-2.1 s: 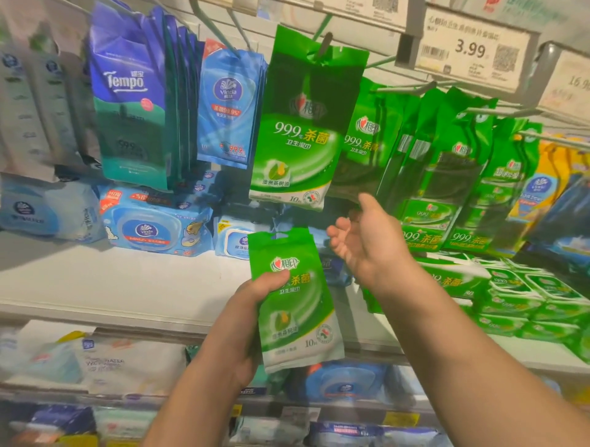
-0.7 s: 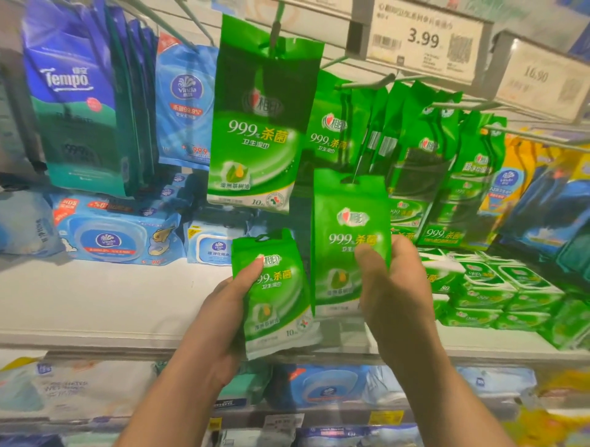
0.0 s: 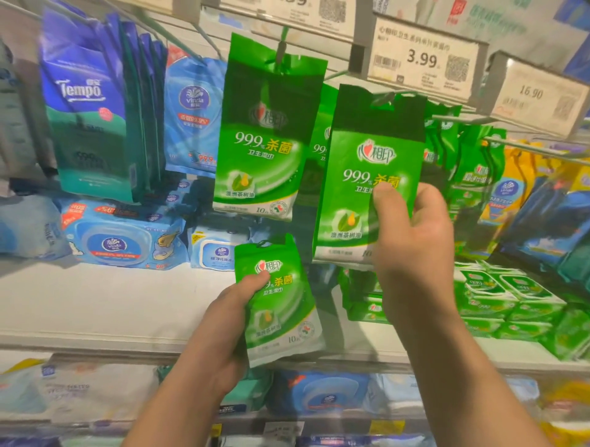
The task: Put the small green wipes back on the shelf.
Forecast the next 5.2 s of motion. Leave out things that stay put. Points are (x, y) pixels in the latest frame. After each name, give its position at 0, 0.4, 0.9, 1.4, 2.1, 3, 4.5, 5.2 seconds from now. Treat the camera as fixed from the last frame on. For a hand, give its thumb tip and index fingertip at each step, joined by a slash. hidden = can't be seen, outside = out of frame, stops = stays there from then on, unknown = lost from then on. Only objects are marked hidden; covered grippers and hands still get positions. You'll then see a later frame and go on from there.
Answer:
small green wipes pouch: (369, 177) (349, 164) (327, 160) (325, 157) (325, 157) (325, 157) hidden hidden
small green wipes pouch: (278, 301) (273, 300) (267, 302) (268, 299) (303, 298) (383, 185) (339, 157) (339, 157)
small green wipes pouch: hidden hidden hidden hidden (253, 294) (286, 296) (271, 299) (330, 300)
small green wipes pouch: hidden hidden hidden hidden hidden hidden (233, 265) (264, 296)
left hand: (277, 272)/(295, 282) (277, 277)/(290, 284) (270, 282)/(282, 281) (272, 280)/(282, 279) (280, 274)/(280, 277) (282, 277)/(284, 278) (274, 281)/(268, 275) (270, 288)/(270, 282)
right hand: (381, 180)/(378, 198) (356, 205)/(343, 230) (337, 190)/(330, 207) (322, 230)/(310, 247) (306, 288)/(313, 309) (404, 183)/(394, 197) (311, 235)/(318, 263) (339, 290)/(327, 285)

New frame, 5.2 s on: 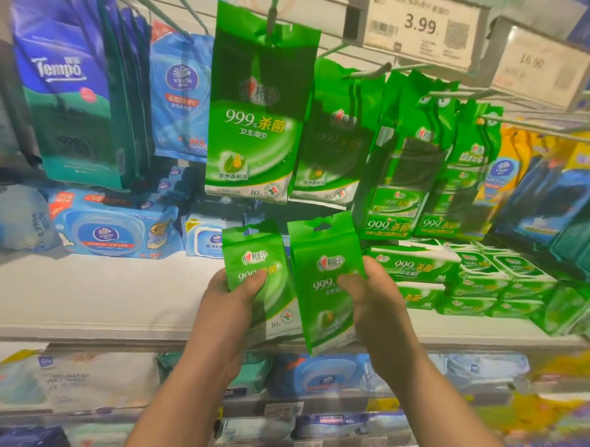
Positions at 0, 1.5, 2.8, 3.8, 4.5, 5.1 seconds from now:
small green wipes pouch: (327, 281) (343, 144) (360, 115) hidden hidden hidden
small green wipes pouch: (261, 281) (264, 283) (354, 245) (341, 153) (341, 146) hidden
left hand: (267, 273)/(266, 266) (266, 275)/(266, 267) (360, 292)/(357, 288) (333, 192)/(326, 224) (260, 400)/(163, 339) unknown
right hand: (336, 272)/(324, 267) (351, 176)/(338, 204) (368, 263)/(370, 276) (358, 181)/(356, 221) (267, 362)/(281, 321) outside

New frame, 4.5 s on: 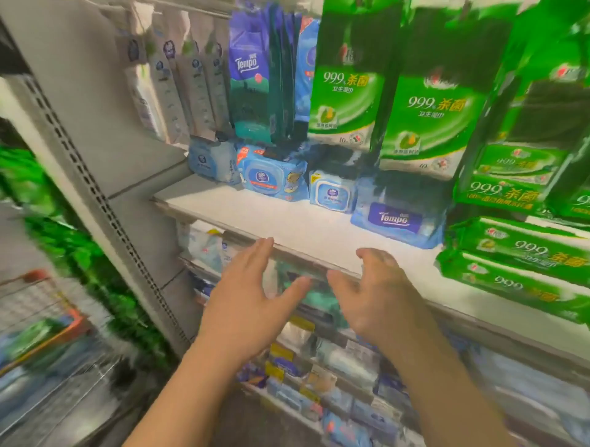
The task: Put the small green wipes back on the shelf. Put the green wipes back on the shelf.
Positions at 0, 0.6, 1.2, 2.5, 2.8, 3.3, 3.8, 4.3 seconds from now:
green wipes pack with lid: hidden (35, 339) (35, 339) (35, 339) (34, 340) (26, 335) outside outside
left hand: (309, 279)/(269, 233) (2, 350)/outside outside outside (14, 329)/(35, 349) (11, 320)/(31, 339) outside outside
right hand: (330, 273)/(356, 256) (99, 327)/(159, 299) outside (11, 323)/(47, 313) (18, 337)/(48, 334) outside/(43, 330) outside outside

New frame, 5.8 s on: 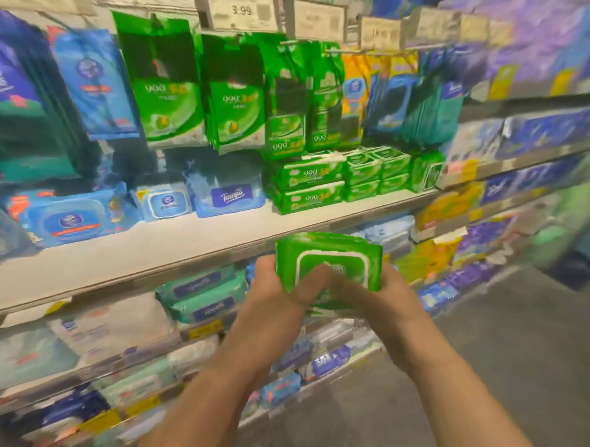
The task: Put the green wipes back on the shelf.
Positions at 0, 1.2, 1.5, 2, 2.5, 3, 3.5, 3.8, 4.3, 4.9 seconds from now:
green wipes pack with lid: (330, 275) (391, 179) (407, 175) (433, 164) (410, 178) (421, 168) (426, 172) (426, 172) hidden hidden
green wipes pack with lid: (327, 238) (382, 166) (394, 163) (388, 182) (387, 181) (395, 179) (401, 175) hidden hidden hidden
left hand: (326, 261)/(300, 259) (383, 194)/(370, 184) (396, 179)/(367, 165) (379, 197)/(361, 178) (375, 193)/(345, 173) (386, 193)/(350, 170) (372, 207)/(319, 191) (319, 258)/(250, 252) outside unknown
right hand: (325, 274)/(325, 254) (382, 192)/(387, 171) (394, 190)/(389, 173) (418, 179)/(423, 157) (399, 201)/(396, 173) (398, 178)/(394, 166) (367, 200)/(354, 177) (313, 238)/(299, 207) outside/(93, 415) outside

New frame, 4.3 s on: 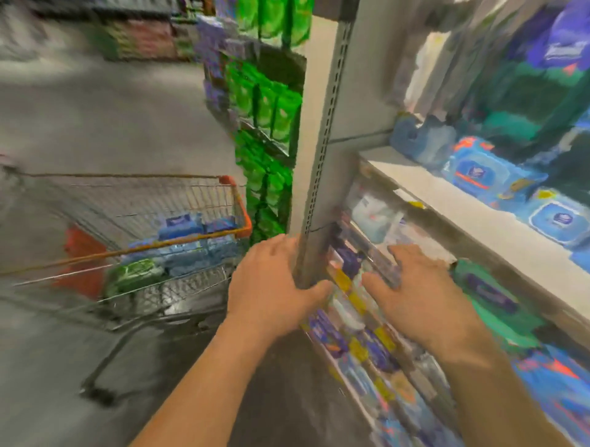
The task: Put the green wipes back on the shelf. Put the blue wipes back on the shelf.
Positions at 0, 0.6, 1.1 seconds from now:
left hand: (336, 279)/(306, 233) (202, 197)/(175, 177) (137, 174)/(112, 166)
right hand: (367, 272)/(387, 254) (227, 191)/(239, 180) (173, 169)/(185, 166)

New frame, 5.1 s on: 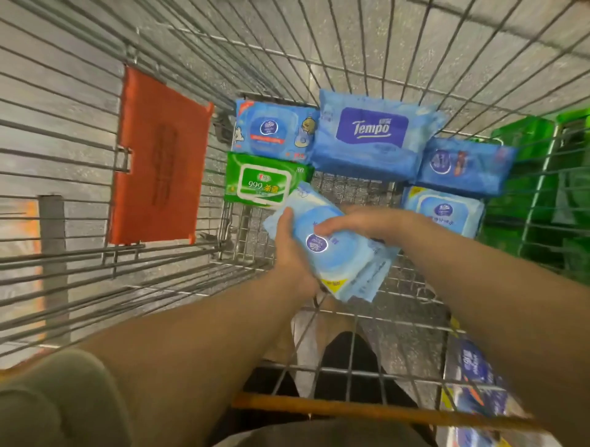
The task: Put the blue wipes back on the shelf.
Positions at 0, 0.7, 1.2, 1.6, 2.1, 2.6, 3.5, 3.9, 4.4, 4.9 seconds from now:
light blue Vinda wipes pack: (321, 241) (360, 147) hidden hidden hidden hidden hidden hidden hidden hidden
light blue Vinda wipes pack: (373, 277) (297, 396) hidden hidden hidden hidden hidden hidden hidden hidden
left hand: (294, 209)/(331, 216) outside/(289, 67) unknown

